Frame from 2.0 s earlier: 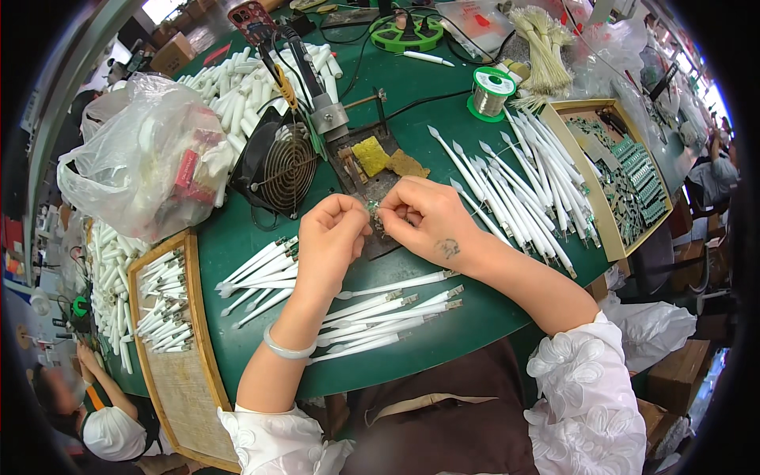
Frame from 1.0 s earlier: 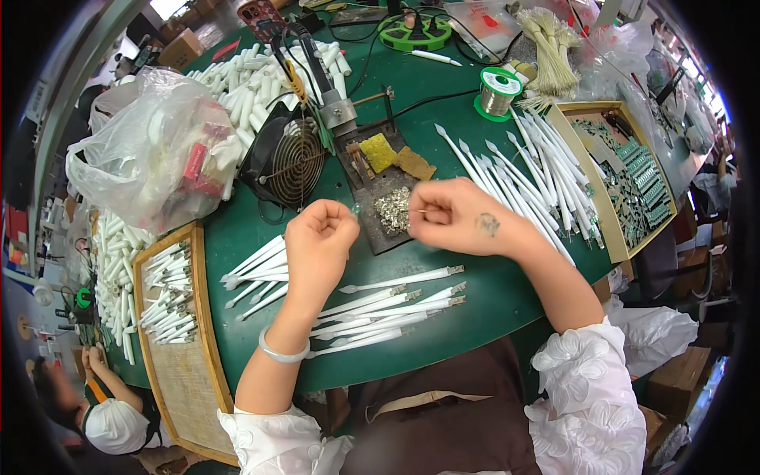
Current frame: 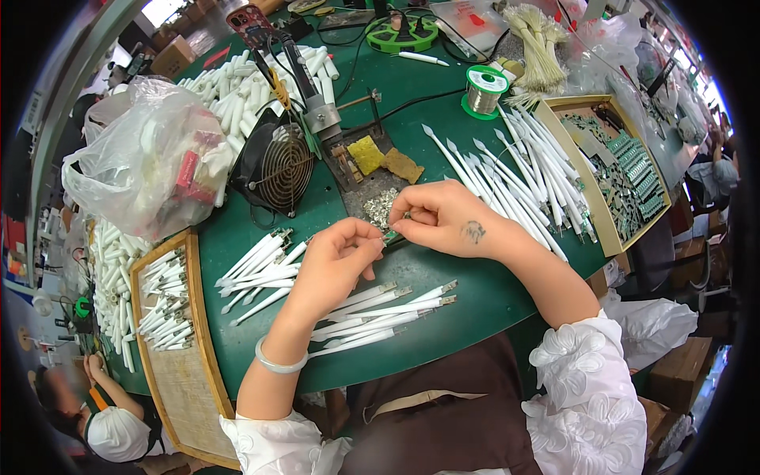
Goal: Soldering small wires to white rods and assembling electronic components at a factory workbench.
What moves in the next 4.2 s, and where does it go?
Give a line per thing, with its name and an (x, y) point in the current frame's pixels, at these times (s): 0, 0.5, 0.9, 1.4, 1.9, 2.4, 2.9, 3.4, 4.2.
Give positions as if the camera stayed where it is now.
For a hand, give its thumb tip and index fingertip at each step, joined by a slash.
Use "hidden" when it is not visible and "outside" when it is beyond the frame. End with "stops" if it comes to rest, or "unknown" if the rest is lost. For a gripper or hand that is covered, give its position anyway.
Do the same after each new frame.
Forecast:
thin solder wire: (397, 218) (394, 231) (391, 232) (391, 231) (388, 208) (376, 203) (380, 204) (383, 209) (373, 205)
white rod with circuit board: (363, 251) (361, 251) (361, 249) (360, 248) (359, 232) (353, 226) (354, 229) (352, 238) (350, 228)
left hand: (379, 245)/(379, 242) (381, 245)/(380, 245) (382, 243)/(382, 244) (379, 242)/(382, 244) (364, 229)/(367, 233) (355, 209)/(358, 210) (358, 211)/(360, 212) (358, 217)/(359, 219) (351, 203)/(355, 205)
right hand: (403, 234)/(403, 227) (405, 238)/(407, 231) (402, 236)/(404, 230) (402, 236)/(406, 228) (391, 225)/(395, 214) (381, 210)/(388, 206) (386, 210)/(394, 206) (388, 215)/(392, 209) (377, 211)/(384, 208)

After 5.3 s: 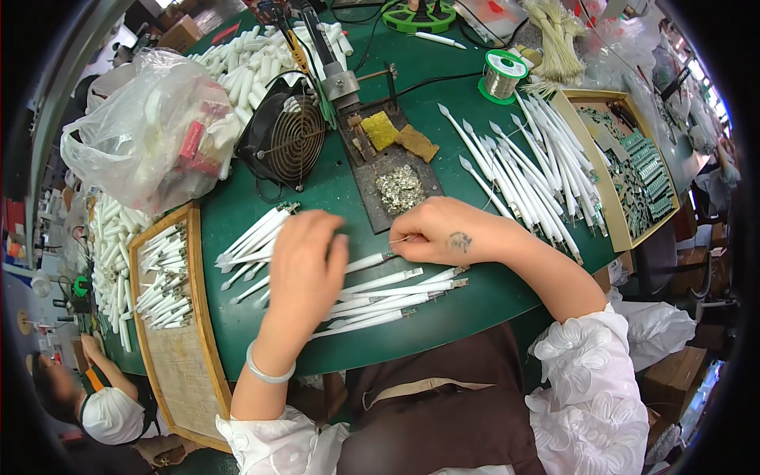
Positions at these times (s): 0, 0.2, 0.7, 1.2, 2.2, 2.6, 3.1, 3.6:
thin solder wire: (397, 241) (396, 223) (395, 212) (390, 217) (393, 217) (395, 209) (388, 222) (388, 220)
white rod with circuit board: (356, 265) (356, 249) (357, 229) (355, 229) (372, 232) (364, 232) stops
left hand: (340, 238)/(335, 229) (372, 244)/(370, 236) (376, 226)/(375, 226) unknown
right hand: (406, 252)/(408, 249) (397, 234)/(403, 232) (403, 219)/(396, 212) (404, 219)/(396, 214) (402, 228)/(400, 218) stops

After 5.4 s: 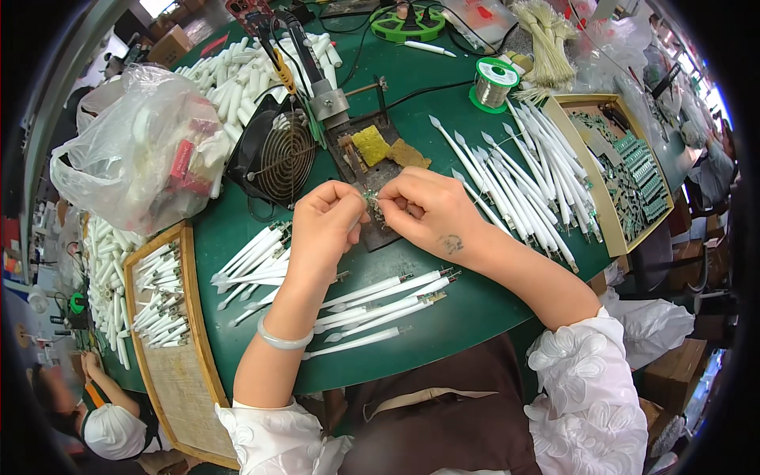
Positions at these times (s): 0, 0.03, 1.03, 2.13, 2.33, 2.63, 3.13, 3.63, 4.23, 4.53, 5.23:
thin solder wire: (381, 198) (381, 199) (405, 247) (391, 224) (391, 215) (392, 220) (391, 217) (393, 200) (381, 195) stops
white rod with circuit board: (356, 215) (356, 215) (325, 230) hidden hidden hidden hidden hidden hidden hidden hidden
white rod with circuit board: (366, 291) (366, 291) (366, 291) (359, 262) (364, 249) (364, 247) (368, 241) (365, 232) (359, 221) (359, 220) (355, 227)
left hand: (357, 200)/(360, 202) (358, 200)/(360, 201) (328, 226)/(329, 230) (366, 251)/(364, 243) (381, 240)/(380, 241) (375, 238)/(373, 237) (375, 238)/(372, 235) (366, 223)/(366, 224) (361, 202)/(361, 205) stops
right hand: (387, 207)/(388, 201) (387, 206)/(388, 200) (416, 260)/(417, 253) (396, 235)/(396, 239) (390, 228)/(394, 234) (391, 231)/(395, 231) (393, 232)/(394, 226) (392, 211)/(396, 208) (387, 205)/(392, 197) stops

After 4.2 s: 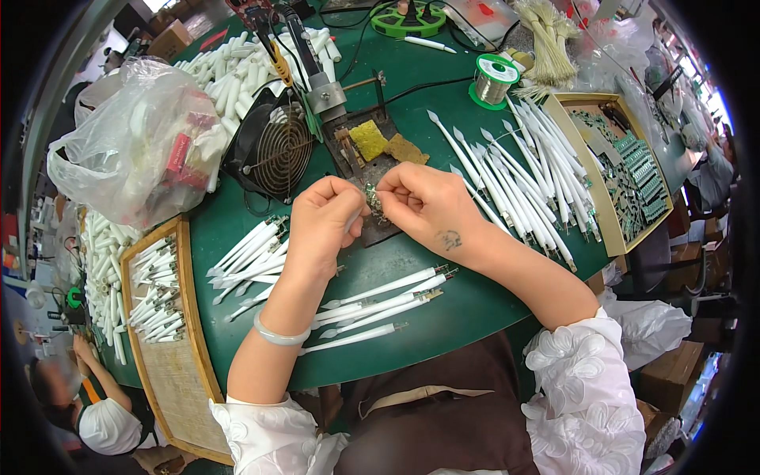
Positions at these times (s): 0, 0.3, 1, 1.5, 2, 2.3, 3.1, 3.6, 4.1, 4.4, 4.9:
thin solder wire: (379, 190) (379, 189) (378, 191) (376, 189) (380, 187) (404, 211) (414, 223) (397, 217) (393, 220) stops
white rod with circuit board: (394, 284) (394, 284) (394, 284) (394, 284) (394, 284) (394, 284) (379, 266) (366, 239) (366, 254) (365, 241) (364, 238)
left hand: (358, 197)/(358, 200) (360, 197)/(359, 199) (357, 197)/(356, 201) (359, 196)/(360, 199) (349, 196)/(350, 200) (346, 211)/(347, 213) (356, 247)/(353, 236) (382, 233)/(382, 232) (380, 233)/(380, 231) (378, 235)/(374, 235) (373, 229)/(366, 230)
right hand: (384, 200)/(389, 192) (384, 198)/(388, 192) (382, 200)/(387, 193) (382, 197)/(384, 191) (385, 195)/(390, 189) (412, 223)/(410, 213) (426, 249)/(429, 244) (406, 229)/(401, 220) unknown

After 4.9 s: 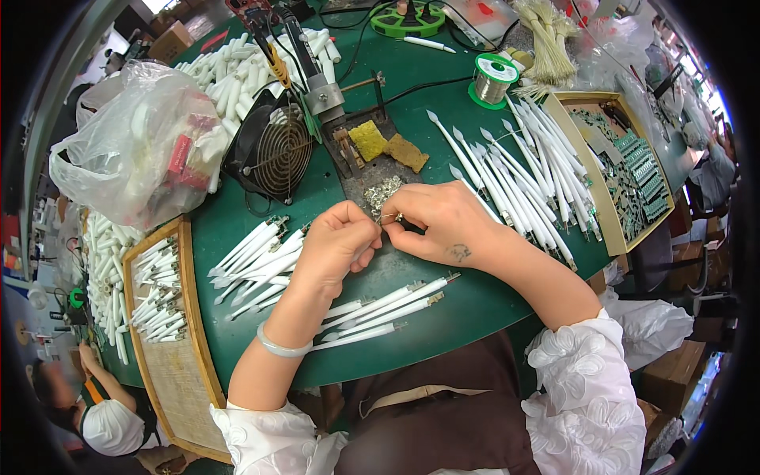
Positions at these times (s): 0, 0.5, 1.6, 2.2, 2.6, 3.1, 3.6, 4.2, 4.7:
thin solder wire: (388, 216) (392, 196) (386, 182) (379, 179) (377, 189) (380, 188) (403, 232) (402, 256) (400, 212)
white rod with circuit board: (363, 237) (358, 230) (354, 227) (354, 219) (353, 217) (343, 218) (337, 221) hidden hidden
white rod with circuit board: (375, 304) (375, 304) (375, 304) (375, 304) (375, 304) (375, 304) (375, 304) (381, 282) (374, 247)
left hand: (372, 229)/(365, 230) (365, 212)/(358, 216) (359, 203)/(350, 212) (360, 204)/(357, 209) (357, 198)/(355, 204) (352, 197)/(347, 203) (342, 221)/(338, 225) (380, 276)/(377, 259) (385, 244)/(386, 245)
right hand: (394, 226)/(395, 220) (396, 207)/(398, 201) (380, 195)/(390, 196) (379, 191)/(388, 192) (381, 196)/(387, 196) (383, 196)/(391, 195) (411, 239)/(413, 235) (418, 269)/(416, 264) (414, 234)/(405, 224)

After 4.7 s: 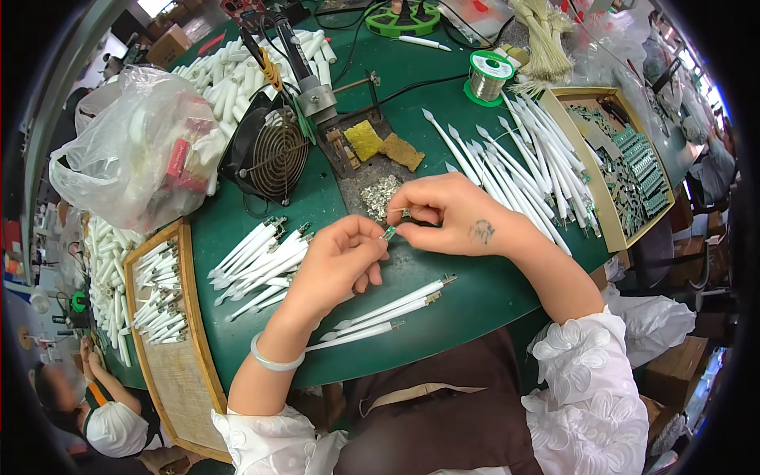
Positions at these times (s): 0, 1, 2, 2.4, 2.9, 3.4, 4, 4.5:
thin solder wire: (397, 210) (388, 231) (384, 210) (387, 202) (375, 191) (381, 190) (374, 189) (373, 189)
white rod with circuit board: (370, 246) (367, 247) (357, 231) (355, 218) (352, 211) stops
left hand: (382, 243)/(383, 243) (381, 247)/(379, 246) (366, 229)/(366, 232) (362, 211)/(362, 215) (353, 199)/(354, 202) (357, 200)/(358, 204) (350, 194)/(355, 197) (351, 191)/(355, 197)
right hand: (411, 232)/(402, 223) (399, 236)/(395, 228) (387, 226)/(392, 214) (391, 209)/(395, 203) (380, 198)/(386, 193) (384, 197)/(393, 194) (379, 196)/(385, 194) (378, 195)/(384, 192)

